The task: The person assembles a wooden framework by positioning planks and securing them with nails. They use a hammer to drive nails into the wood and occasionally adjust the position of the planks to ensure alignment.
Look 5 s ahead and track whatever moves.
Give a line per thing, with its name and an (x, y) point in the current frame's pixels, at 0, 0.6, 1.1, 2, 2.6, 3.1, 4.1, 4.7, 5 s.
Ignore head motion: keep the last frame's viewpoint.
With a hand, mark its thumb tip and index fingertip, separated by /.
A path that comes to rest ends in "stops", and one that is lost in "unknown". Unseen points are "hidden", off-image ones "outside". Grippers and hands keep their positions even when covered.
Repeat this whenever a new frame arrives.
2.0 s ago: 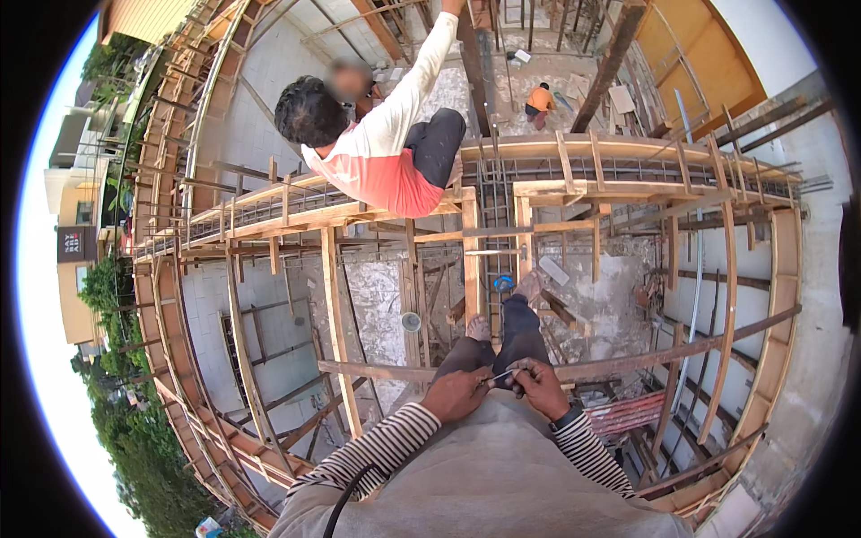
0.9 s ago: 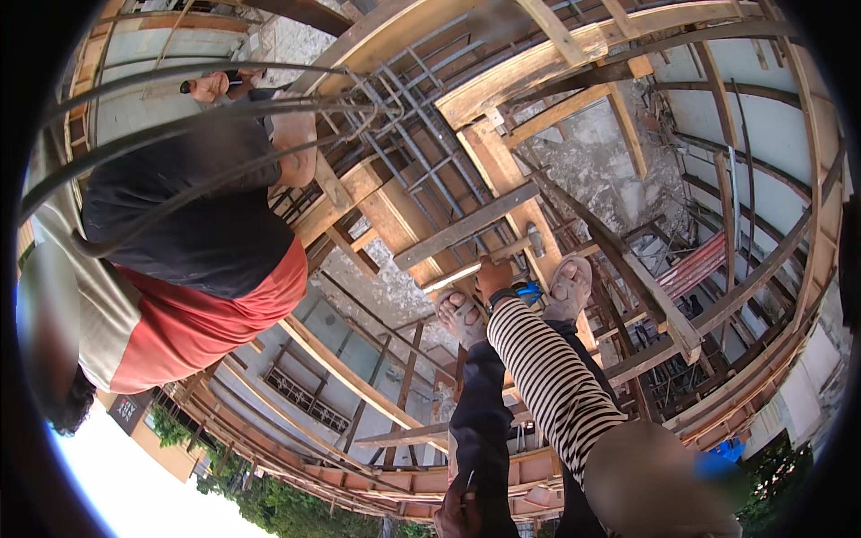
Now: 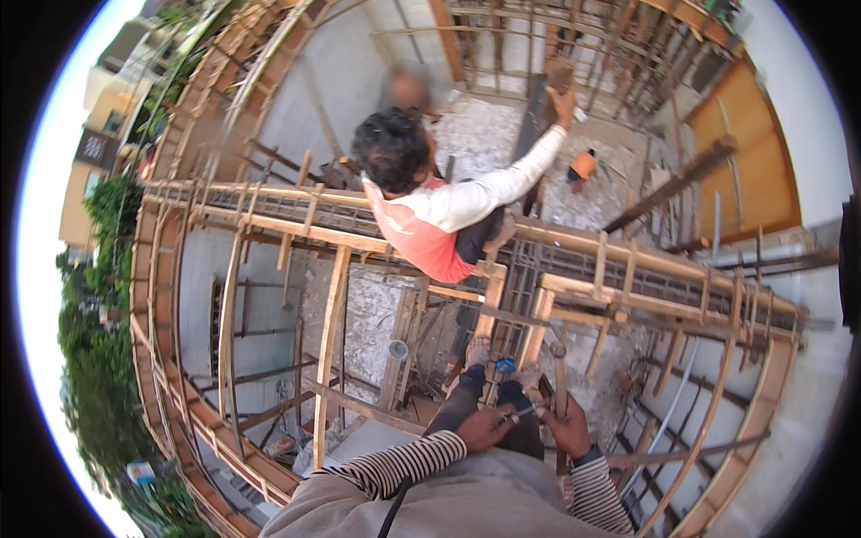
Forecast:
wooden-handled hammer: (560, 383) (564, 454) (579, 443) (618, 413) (700, 354) (662, 394) (767, 386) (777, 373) (789, 377)
bunch of steel nails: (517, 414) (407, 382) (499, 277) hidden hidden hidden (692, 127) hidden hidden
left hand: (510, 420)/(508, 415) (424, 394)/(409, 386) (513, 285)/(492, 288) (559, 220)/(555, 220) (661, 136)/(644, 148) (705, 128)/(685, 130) (700, 123)/(682, 124) (689, 120)/(671, 123) (679, 118)/(660, 119)
right hand: (542, 410)/(546, 398) (533, 470)/(542, 467) (558, 453)/(556, 464) (592, 424)/(585, 435) (672, 368)/(657, 379) (628, 406)/(619, 414) (748, 408)/(739, 417) (759, 393)/(751, 404) (775, 400)/(768, 412)

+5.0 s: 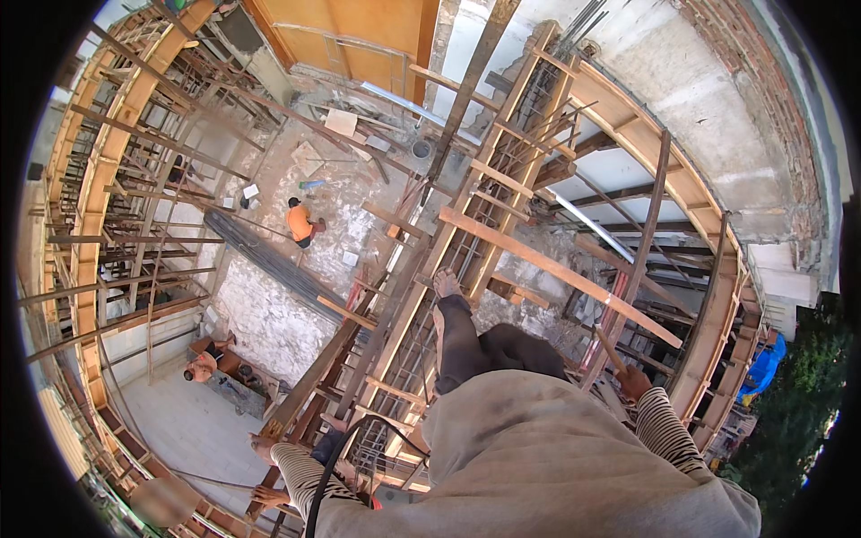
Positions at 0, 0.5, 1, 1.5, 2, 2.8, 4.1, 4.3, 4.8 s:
wooden-handled hammer: (611, 351) (627, 293) (557, 251) (501, 220) (464, 260) (477, 210) (448, 173) (447, 167) (457, 168)
bunch of steel nails: hidden hidden hidden (440, 314) (468, 316) (450, 255) (438, 213) (436, 214) (431, 234)
left hand: (246, 431)/(252, 437) (257, 452)/(261, 459) (252, 464)/(246, 475) (438, 305)/(448, 314) (467, 313)/(468, 327) (450, 256)/(452, 262) (422, 208)/(427, 203) (421, 210)/(425, 206) (415, 245)/(434, 236)
right hand: (617, 373)/(622, 376) (638, 317)/(646, 331) (559, 230)/(564, 229) (514, 227)/(521, 225) (487, 260)/(485, 256) (500, 215)/(497, 207) (459, 212)/(455, 198) (456, 211)/(455, 201) (467, 206)/(466, 197)

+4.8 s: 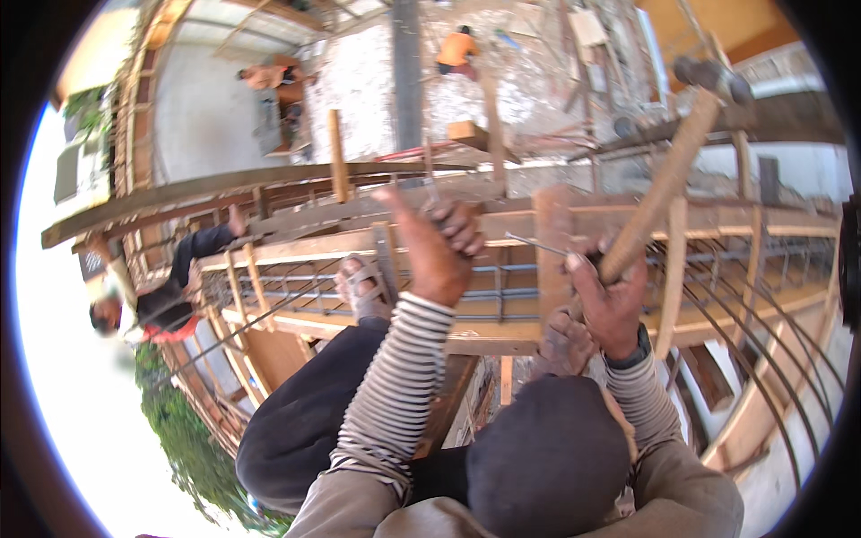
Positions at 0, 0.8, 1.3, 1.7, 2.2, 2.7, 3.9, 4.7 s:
wooden-handled hammer: (667, 175) (637, 233) (635, 254) (646, 282) (625, 277) (626, 285) (648, 282) (624, 283)
bunch of steel nails: (439, 208) (553, 277) (559, 208) (569, 210) (569, 211) (563, 219) (558, 224) (562, 211)
single steel nail: (538, 245) (577, 275) (578, 236) (578, 211) (579, 211) (573, 221) (566, 226) (571, 214)
left hand: (377, 190)/(438, 221) (576, 265)/(572, 260) (579, 213)/(570, 207) (580, 223)/(570, 207) (577, 219)/(569, 205) (570, 225)/(570, 213) (553, 227)/(565, 215) (565, 216)/(562, 208)
right hand: (575, 265)/(598, 246) (586, 285)/(597, 275) (604, 299)/(613, 288) (625, 325)/(626, 303) (612, 338)/(608, 323) (613, 339)/(607, 329) (630, 332)/(617, 326) (611, 331)/(598, 327)

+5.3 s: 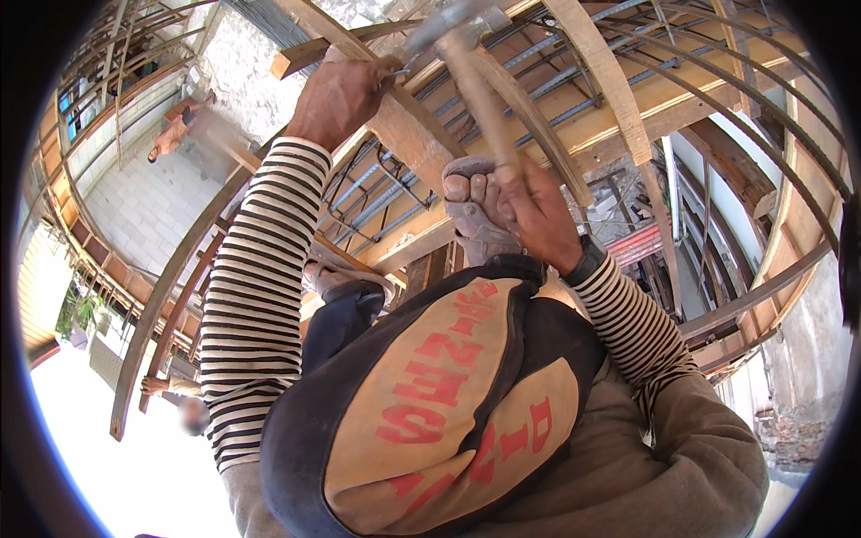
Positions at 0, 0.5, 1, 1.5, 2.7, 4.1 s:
wooden-handled hammer: (482, 101) (551, 81) (505, 93) (497, 103) (480, 106) (501, 110)
bunch of steel nails: (389, 77) (388, 80) (390, 77) (383, 85) (384, 87) (326, 72)
left hand: (384, 80)/(393, 63) (387, 79)/(391, 67) (403, 89)/(398, 69) (405, 82)/(400, 70) (398, 89)/(393, 78) (352, 64)/(346, 47)
right hand: (515, 167)/(504, 172) (547, 156)/(529, 164) (521, 166)/(506, 175) (516, 185)/(508, 174) (521, 173)/(501, 202) (520, 192)/(502, 187)

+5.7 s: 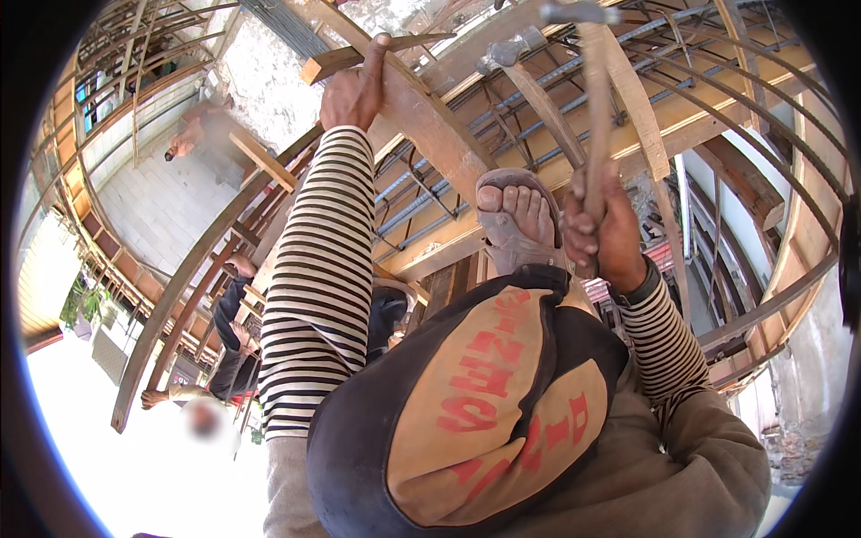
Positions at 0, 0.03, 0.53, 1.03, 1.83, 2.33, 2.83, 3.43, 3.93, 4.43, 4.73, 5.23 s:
wooden-handled hammer: (599, 108) (609, 107) (517, 135) (546, 116) (580, 115) (553, 86) (525, 19) (530, 159) (527, 199) (605, 291) (534, 198) (622, 218)
left hand: (387, 41)/(365, 89) (387, 40)/(365, 88) (398, 43)/(369, 82) (390, 35)/(370, 73) (389, 40)/(362, 69) (404, 40)/(372, 81) (404, 44)/(387, 73) (408, 41)/(389, 63) (398, 40)/(384, 55) (392, 36)/(382, 57) (396, 40)/(382, 58) (397, 39)/(386, 52)
right hand: (604, 169)/(568, 201) (613, 164)/(574, 193) (553, 186)/(536, 221) (562, 189)/(546, 196) (587, 185)/(560, 197) (552, 182)/(551, 171) (508, 108)/(510, 113) (458, 211)/(461, 225) (455, 250)/(431, 247) (531, 300)/(496, 272) (475, 252)/(449, 240) (524, 264)/(484, 241)

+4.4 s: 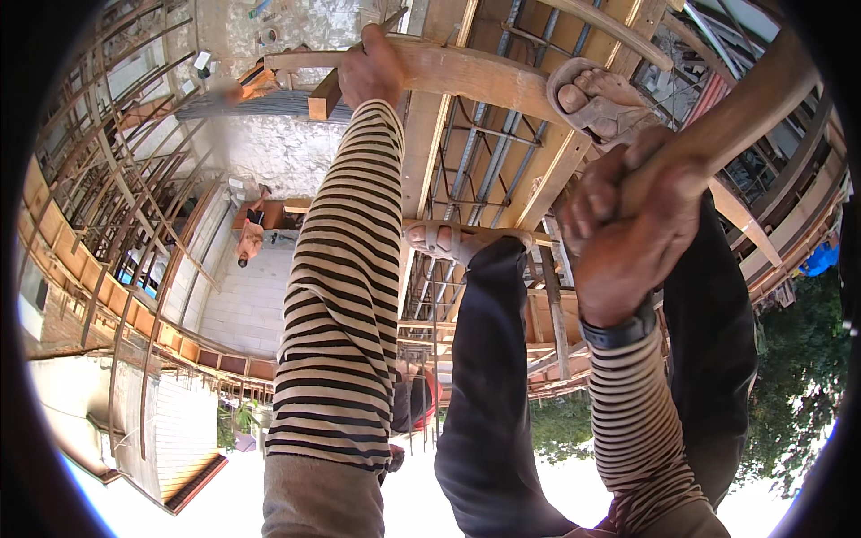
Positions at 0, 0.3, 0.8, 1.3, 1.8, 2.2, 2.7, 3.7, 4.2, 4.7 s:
wooden-handled hammer: (733, 124) (614, 74) (711, 43) (594, 83) (526, 64) (530, 58) outside outside (671, 4) hidden
right hand: (681, 165)/(633, 158) (599, 152)/(563, 158) (664, 130)/(608, 132) (591, 137)/(563, 160) (570, 129)/(558, 155) (556, 149)/(548, 168) (618, 51)/(582, 131) (650, 58)/(587, 121) (693, 48)/(645, 102) (756, 33)/(680, 68)

